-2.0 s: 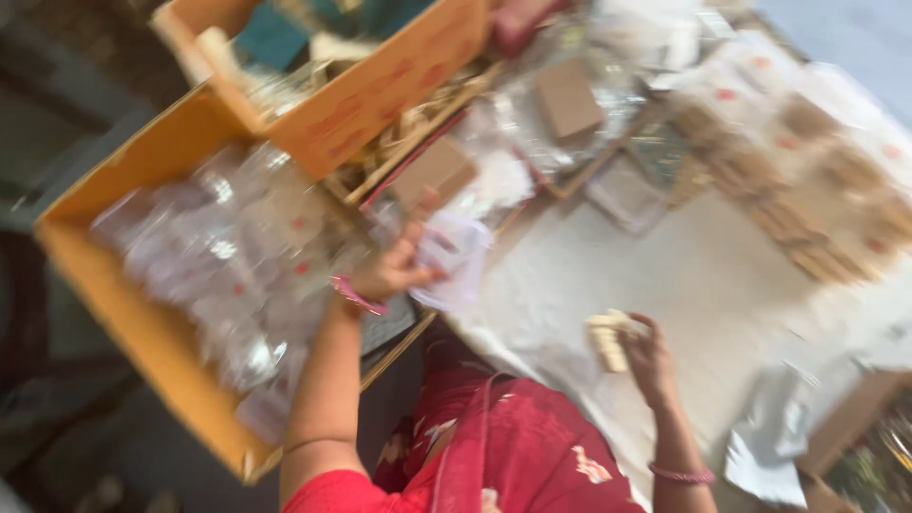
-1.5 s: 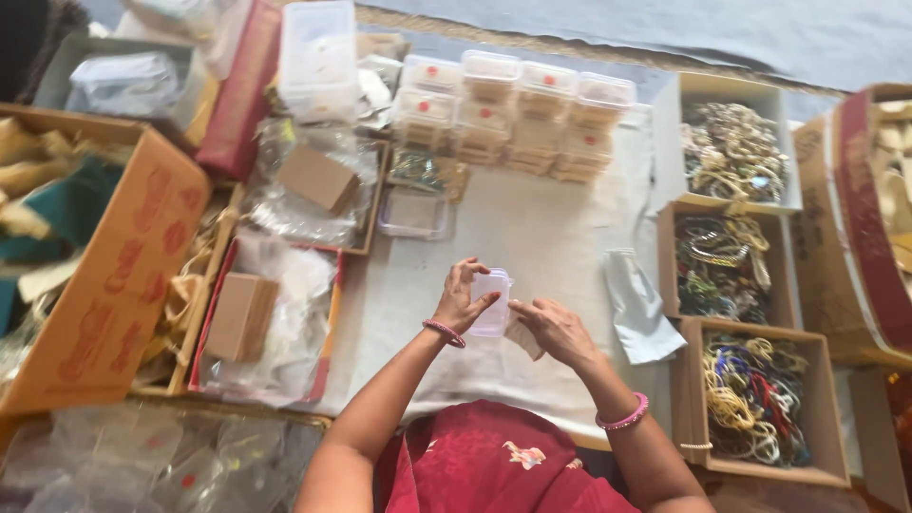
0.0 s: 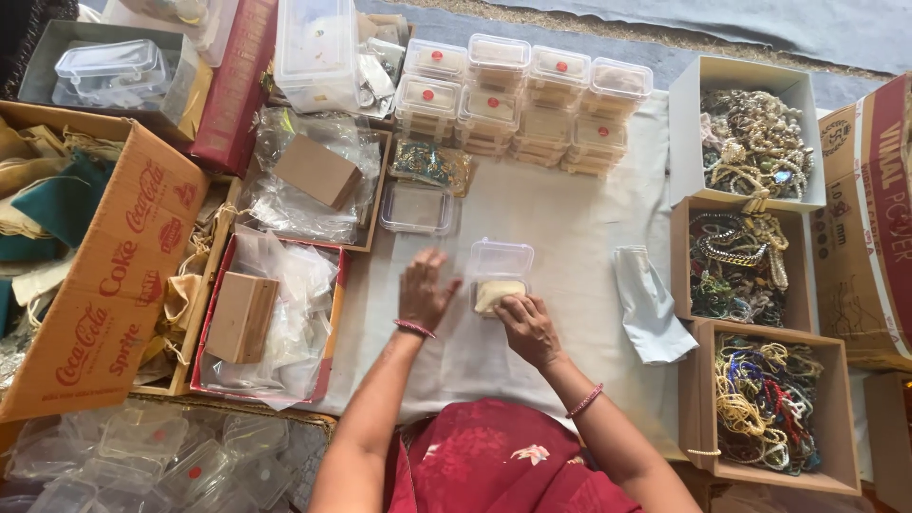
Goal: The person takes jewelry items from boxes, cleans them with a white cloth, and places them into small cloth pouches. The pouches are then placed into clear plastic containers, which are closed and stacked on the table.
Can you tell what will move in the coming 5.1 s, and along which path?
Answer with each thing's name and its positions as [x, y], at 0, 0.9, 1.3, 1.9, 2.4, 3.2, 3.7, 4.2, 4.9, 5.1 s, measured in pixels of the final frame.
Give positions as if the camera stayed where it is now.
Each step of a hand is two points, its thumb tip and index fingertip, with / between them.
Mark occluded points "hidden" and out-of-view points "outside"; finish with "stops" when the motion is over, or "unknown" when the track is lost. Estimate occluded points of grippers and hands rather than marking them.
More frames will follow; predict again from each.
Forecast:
left hand: [463, 283]/[444, 250] [433, 228]/[426, 221] [431, 226]/[437, 206] [437, 228]/[441, 207] [490, 320]/[488, 295] [486, 315]/[482, 302] [493, 307]/[489, 300] [501, 306]/[483, 286] [485, 302]/[496, 279] [498, 302]/[498, 270]
right hand: [506, 318]/[497, 307] [507, 319]/[496, 307] [509, 317]/[498, 305] [510, 315]/[499, 304] [511, 318]/[506, 299] [503, 309]/[504, 300] [502, 304]/[518, 258] [508, 308]/[515, 278] [515, 312]/[518, 283] [516, 311]/[529, 270]

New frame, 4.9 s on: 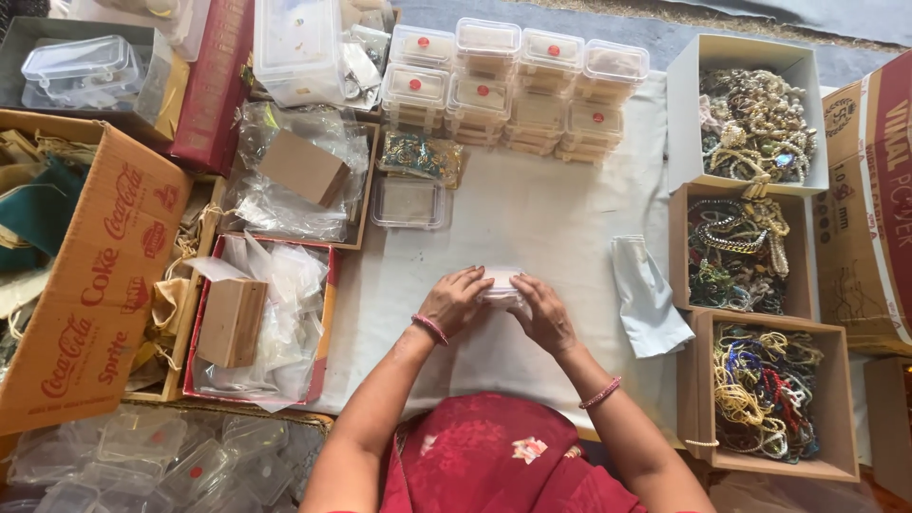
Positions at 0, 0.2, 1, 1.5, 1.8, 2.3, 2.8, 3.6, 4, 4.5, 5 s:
small clear plastic container with hinged lid: [500, 286] [499, 289] [503, 295] [494, 299] [494, 298] [498, 285] [509, 166] [432, 40] [412, 28] stops
left hand: [480, 300]/[490, 277] [492, 301]/[491, 268] [492, 310]/[484, 292] [493, 313]/[485, 272] [490, 312]/[486, 287] [489, 293]/[488, 271] [465, 286]/[452, 247] [458, 257]/[453, 255] [461, 267]/[455, 253] [559, 354]/[563, 344] unknown
right hand: [510, 310]/[512, 280] [511, 308]/[523, 267] [511, 313]/[517, 291] [510, 315]/[520, 287] [510, 314]/[518, 288] [511, 297]/[515, 278] [523, 191]/[536, 170] [445, 42]/[441, 34] [439, 87]/[441, 60] [700, 280]/[704, 272] [801, 260]/[802, 255]

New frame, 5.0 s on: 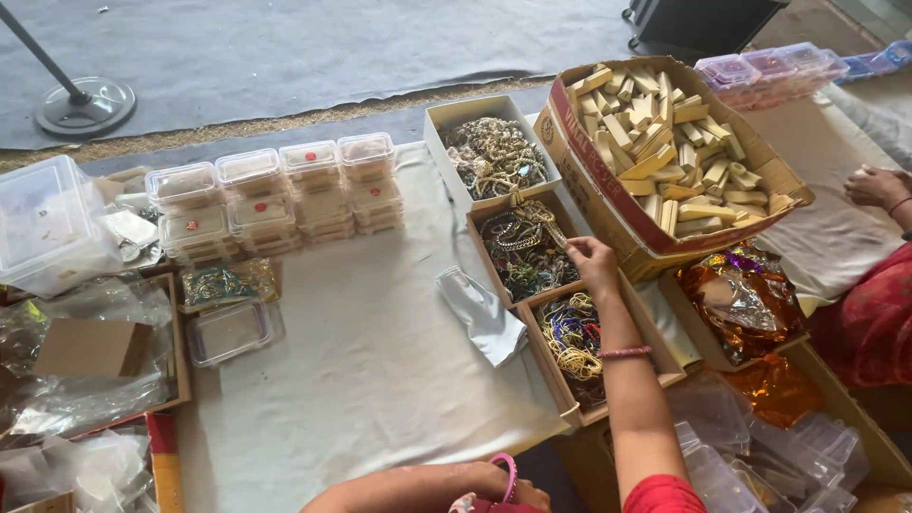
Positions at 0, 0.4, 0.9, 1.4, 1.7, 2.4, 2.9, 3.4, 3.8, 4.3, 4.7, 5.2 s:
thin gold chain necklace: [549, 228] [543, 221] [543, 221] [542, 231] [532, 229] [345, 388] [348, 409] [353, 400] [403, 329] [350, 380] [371, 370] [363, 376]
white cleaning cloth: [480, 315] [480, 315] [480, 315] [480, 315] [480, 315] [480, 315] [480, 315] [480, 315] [480, 315] [461, 314] [327, 369] [312, 373]
right hand: [566, 246]/[566, 241] [531, 270]/[523, 267] [553, 246]/[552, 242] [517, 261]/[521, 256] [537, 215]/[534, 220] [354, 375]/[357, 371] [345, 411]/[330, 381] [371, 408]/[372, 400] [441, 286]/[436, 279] [449, 338]/[432, 316] [323, 421]/[317, 385] [333, 415]/[317, 389]

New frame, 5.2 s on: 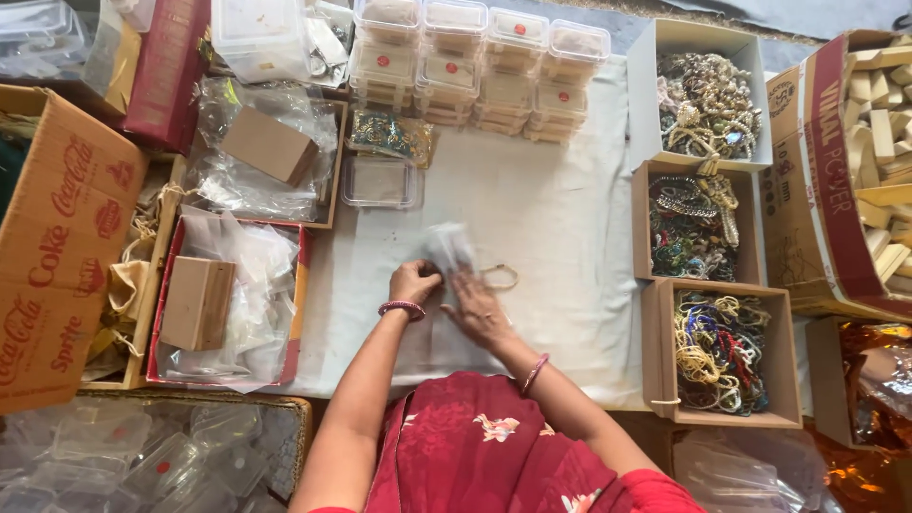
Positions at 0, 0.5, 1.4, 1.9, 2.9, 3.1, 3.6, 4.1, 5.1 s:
thin gold chain necklace: [493, 278] [482, 281] [461, 287] [461, 286] [492, 274] [466, 281] [480, 279] [452, 280] [465, 274]
white cleaning cloth: [453, 255] [503, 248] [499, 251] [479, 266] [451, 253] [504, 249] [441, 270] [479, 267] [558, 256]
left hand: [439, 277]/[437, 271] [466, 268]/[470, 255] [418, 293]/[417, 277] [418, 294]/[420, 283] [428, 303]/[431, 286] [427, 302]/[432, 283] [422, 303]/[425, 289] [424, 301]/[428, 281] [418, 305]/[432, 286]
right hand: [460, 301]/[454, 272] [504, 290]/[507, 263] [517, 296]/[499, 275] [510, 307]/[486, 289] [454, 308]/[454, 278] [523, 287]/[511, 271] [434, 284]/[433, 269] [478, 283]/[481, 268] [565, 263]/[564, 252]

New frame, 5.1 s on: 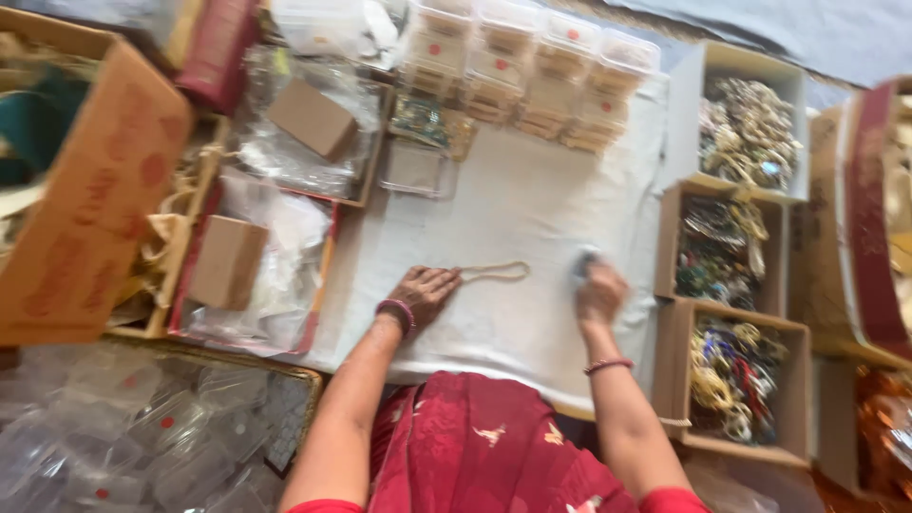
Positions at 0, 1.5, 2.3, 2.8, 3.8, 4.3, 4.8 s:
thin gold chain necklace: [493, 271] [482, 272] [485, 275] [493, 288] [486, 299] [494, 304] [480, 303]
small clear plastic bag: hidden hidden hidden hidden hidden [245, 197] [430, 250]
left hand: [443, 295]/[459, 278] [479, 268]/[486, 256] [484, 280]/[487, 269] [492, 295]/[490, 295] [343, 204]/[304, 186] [291, 196]/[262, 185] [423, 230]/[422, 221]
right hand: [592, 274]/[592, 263] [488, 288]/[488, 283] [490, 291]/[499, 283] [497, 291]/[489, 271] [493, 296]/[486, 284] [500, 301]/[493, 290] [488, 295]/[481, 284]

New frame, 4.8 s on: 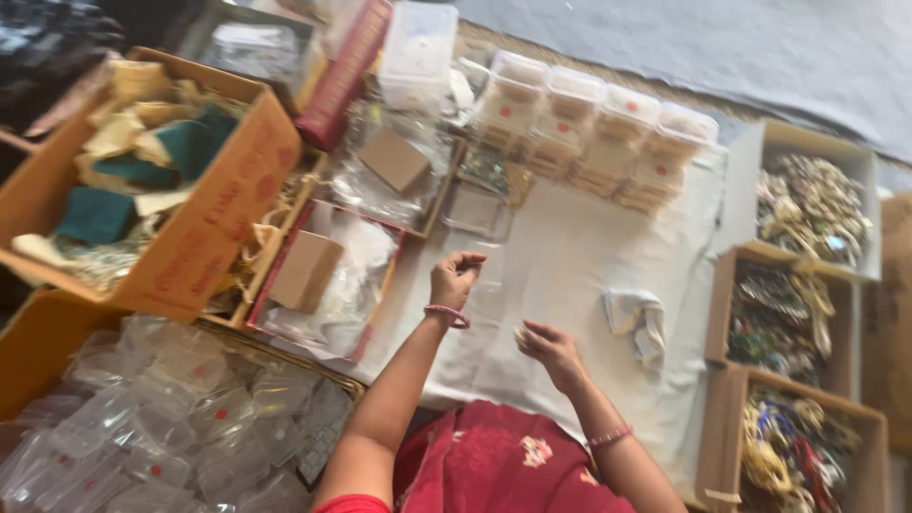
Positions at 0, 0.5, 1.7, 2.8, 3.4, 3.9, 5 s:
small clear plastic bag: [482, 281] [521, 307] [523, 341] [522, 334] [529, 325] stops
left hand: [478, 262]/[478, 253] [527, 320]/[513, 287] [521, 338]/[523, 329] [518, 324]/[521, 309] [528, 328]/[533, 296] [519, 309]/[526, 291] [536, 328]/[532, 312]
right hand: [532, 331]/[525, 322] [534, 332]/[529, 324] [538, 345]/[535, 347] [537, 341]/[531, 339] [536, 328]/[531, 334] [533, 330]/[534, 335] [540, 324]/[544, 323]

